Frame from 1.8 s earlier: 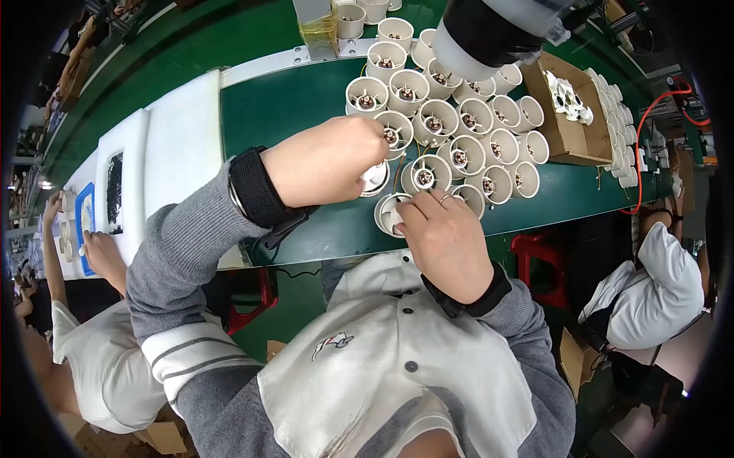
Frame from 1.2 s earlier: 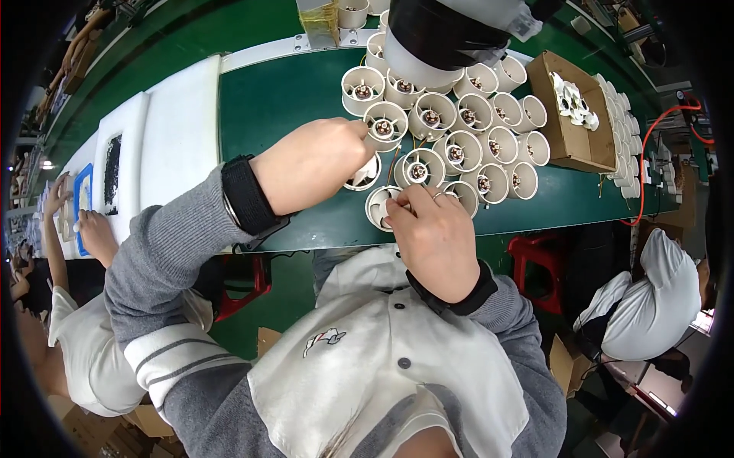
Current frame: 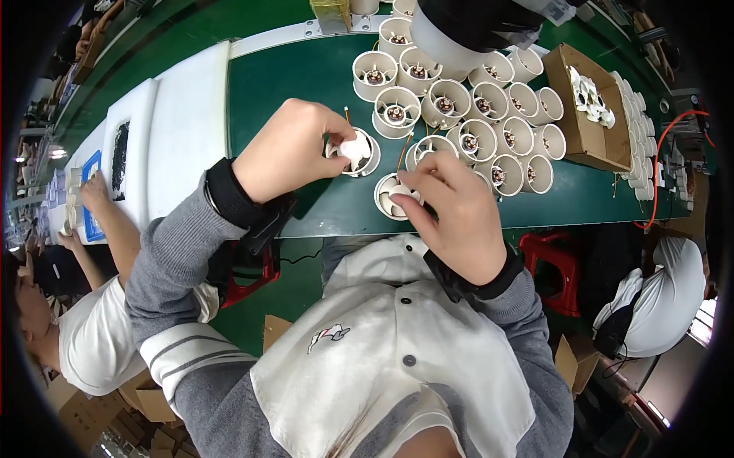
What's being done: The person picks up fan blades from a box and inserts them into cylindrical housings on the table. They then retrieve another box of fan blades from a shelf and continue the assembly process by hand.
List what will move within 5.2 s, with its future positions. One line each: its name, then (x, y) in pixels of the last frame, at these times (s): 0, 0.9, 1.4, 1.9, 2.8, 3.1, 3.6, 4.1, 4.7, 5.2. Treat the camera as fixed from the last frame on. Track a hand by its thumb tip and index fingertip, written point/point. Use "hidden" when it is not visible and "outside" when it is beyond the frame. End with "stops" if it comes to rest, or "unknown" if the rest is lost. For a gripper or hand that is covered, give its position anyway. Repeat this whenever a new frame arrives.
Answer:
white plastic fan blade: (353, 150) (352, 151) (371, 162) (373, 168) (356, 161) stops
white plastic fan blade: hidden hidden hidden hidden hidden hidden hidden hidden (688, 258) (433, 164)
white plastic fan blade: hidden hidden hidden hidden hidden hidden hidden (610, 105) (650, 264) (473, 199)
left hand: (339, 158)/(349, 135) (335, 155)/(343, 141) (351, 163)/(360, 152) (356, 163)/(354, 162) (443, 244)/(441, 229) (623, 140)/(617, 125) (564, 92)/(565, 91) (573, 103)/(577, 103) (675, 250)/(698, 222) (417, 173)/(419, 161)
right hand: (406, 206)/(409, 176) (391, 173)/(378, 106) (477, 251)/(492, 226) (450, 257)/(452, 239) (601, 208)/(606, 194) (614, 134)/(612, 126) (582, 115)/(583, 103) (614, 110)/(614, 99) (645, 272)/(654, 245) (484, 206)/(486, 185)

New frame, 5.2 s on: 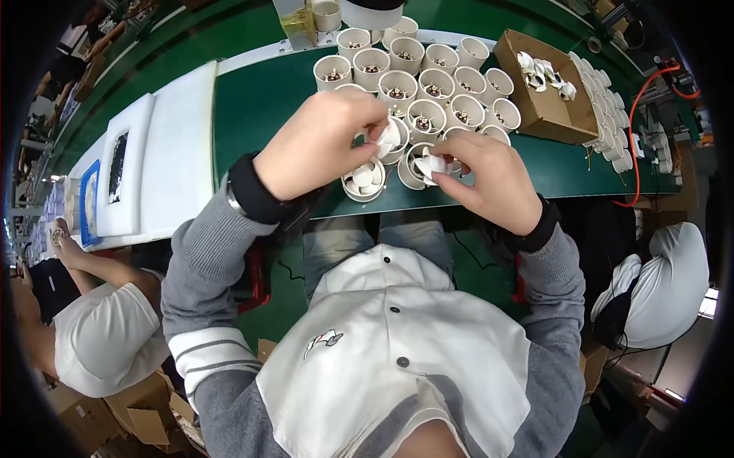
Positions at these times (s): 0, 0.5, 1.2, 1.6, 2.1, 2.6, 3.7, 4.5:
white plastic fan blade: (429, 165) (412, 168) (413, 161) (420, 161) stops
white plastic fan blade: hidden hidden hidden hidden hidden hidden (478, 196) (316, 76)
white plastic fan blade: hidden hidden hidden hidden (525, 113) (556, 106) (538, 211) (393, 101)
left hand: (371, 143)/(371, 131) (385, 143)/(393, 141) (394, 142)/(398, 135) (566, 87)/(562, 73) (504, 82)/(507, 81) (517, 84)/(521, 86) (432, 223)/(434, 196) (301, 86)/(297, 67)
right hand: (443, 174)/(441, 153) (426, 176)/(428, 167) (435, 167)/(427, 159) (564, 115)/(559, 106) (522, 126)/(518, 115) (546, 116)/(551, 107) (544, 210)/(467, 190) (433, 138)/(423, 107)

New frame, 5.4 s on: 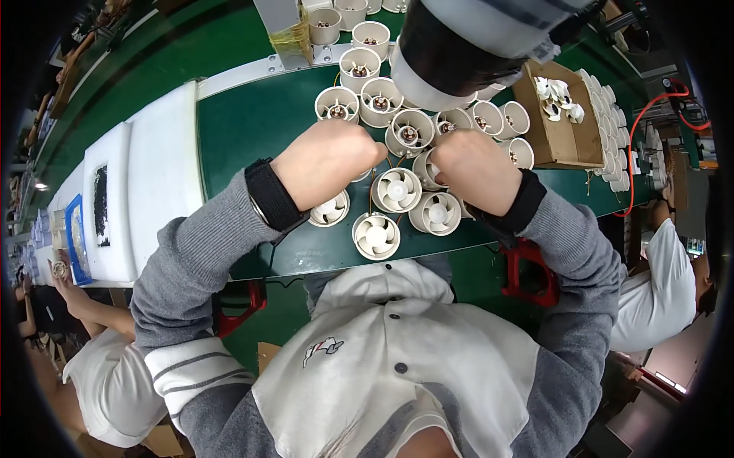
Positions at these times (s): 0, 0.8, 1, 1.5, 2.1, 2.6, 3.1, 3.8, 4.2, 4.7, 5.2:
white plastic fan blade: (361, 172) (349, 156) stops
white plastic fan blade: hidden hidden hidden hidden hidden hidden hidden (336, 103) (342, 118) (339, 109) hidden
white plastic fan blade: hidden hidden hidden hidden hidden hidden (562, 105) (408, 131) (408, 136) (412, 133) hidden
left hand: (354, 164)/(358, 159) (537, 257)/(544, 244) (593, 147)/(593, 135) (514, 128)/(521, 120) (520, 120)/(521, 115) (545, 130)/(542, 126) (579, 280)/(580, 270) (330, 99)/(340, 87) (330, 116)/(334, 111) (339, 127)/(326, 116) (598, 135)/(591, 118)
right hand: (447, 175)/(448, 164) (588, 177)/(590, 164) (603, 147)/(599, 138) (542, 119)/(538, 102) (550, 113)/(548, 102) (548, 101)/(546, 94) (565, 107)/(564, 99) (425, 137)/(414, 114) (414, 141)/(410, 125) (449, 146)/(433, 127) (591, 124)/(587, 113)

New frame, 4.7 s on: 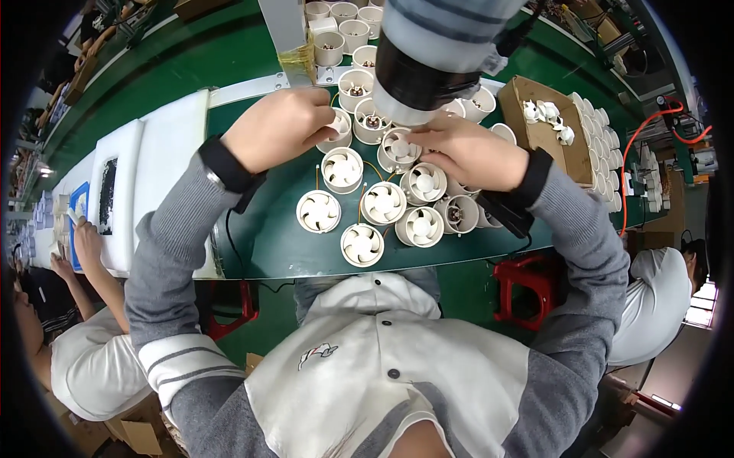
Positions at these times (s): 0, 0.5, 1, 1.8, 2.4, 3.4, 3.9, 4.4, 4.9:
white plastic fan blade: hidden hidden hidden hidden (312, 165) hidden hidden (282, 148) (282, 148)
white plastic fan blade: hidden hidden (549, 134) (569, 146) (591, 159) (472, 296) (465, 291) stops
left hand: (333, 140)/(321, 130) (581, 148)/(574, 133) (504, 108)/(508, 105) (582, 120)/(581, 117) (307, 183)/(305, 166) (329, 122)/(332, 117) (316, 136)/(315, 122) (314, 137)/(311, 121) (325, 125)/(329, 122)
right hand: (434, 161)/(420, 143) (579, 141)/(575, 132) (554, 140)/(555, 129) (546, 133)/(548, 120) (590, 174)/(594, 155) (469, 315)/(473, 286) (464, 311)/(469, 281) (463, 311)/(467, 282) (461, 313)/(464, 285)

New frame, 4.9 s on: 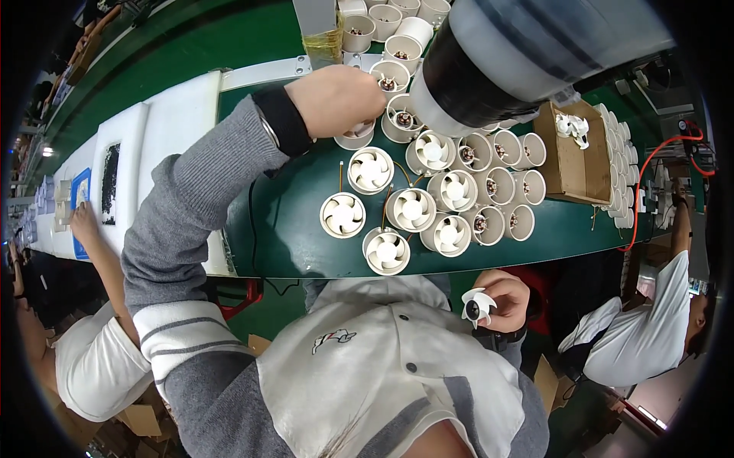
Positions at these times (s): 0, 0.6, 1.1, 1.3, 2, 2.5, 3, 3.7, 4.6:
white plastic fan blade: (357, 127) (351, 125) (340, 124) (345, 123) (345, 121) (348, 122) (342, 111) (285, 177) (293, 188)
white plastic fan blade: (477, 307) (455, 315) hidden hidden hidden hidden (381, 163) (410, 289) (428, 293)
left hand: (353, 120)/(358, 116) (339, 122)/(345, 115) (326, 125)/(338, 109) (332, 126)/(344, 109) (332, 126)/(344, 108) (334, 128)/(342, 110) (329, 120)/(338, 98) (258, 194)/(270, 151) (278, 205)/(278, 157)
right hand: (474, 325)/(481, 299) (458, 329)/(458, 305) (364, 226)/(347, 175) (357, 179)/(350, 136) (363, 162)/(355, 132) (371, 166)/(362, 131) (387, 176)/(373, 136) (418, 305)/(403, 271) (423, 326)/(425, 273)

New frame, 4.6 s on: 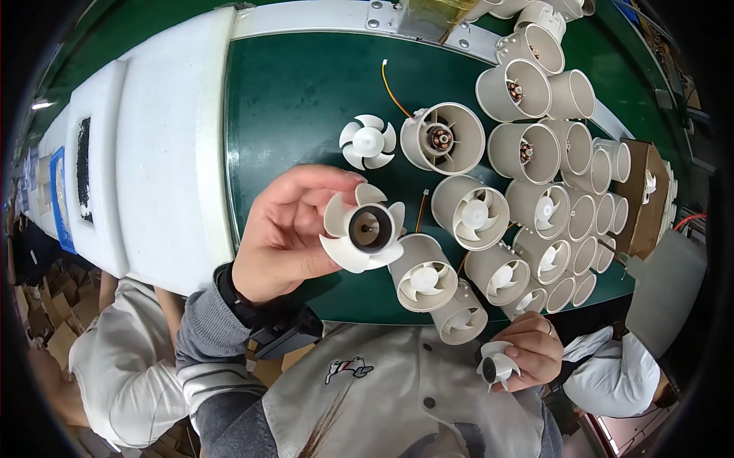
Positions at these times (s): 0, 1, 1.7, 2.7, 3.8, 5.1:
white plastic fan blade: (365, 228) hidden (422, 292) (422, 292) (422, 292) (313, 148)
white plastic fan blade: (497, 365) hidden hidden hidden hidden (584, 294)
left hand: (345, 262)/(346, 177) (514, 275)/(608, 219) (581, 191)/(635, 69) (531, 95)/(533, 9) (549, 49)/outside (306, 141)/(304, 129)
right hand: (480, 391)/(502, 350) (582, 281)/(592, 270) unknown

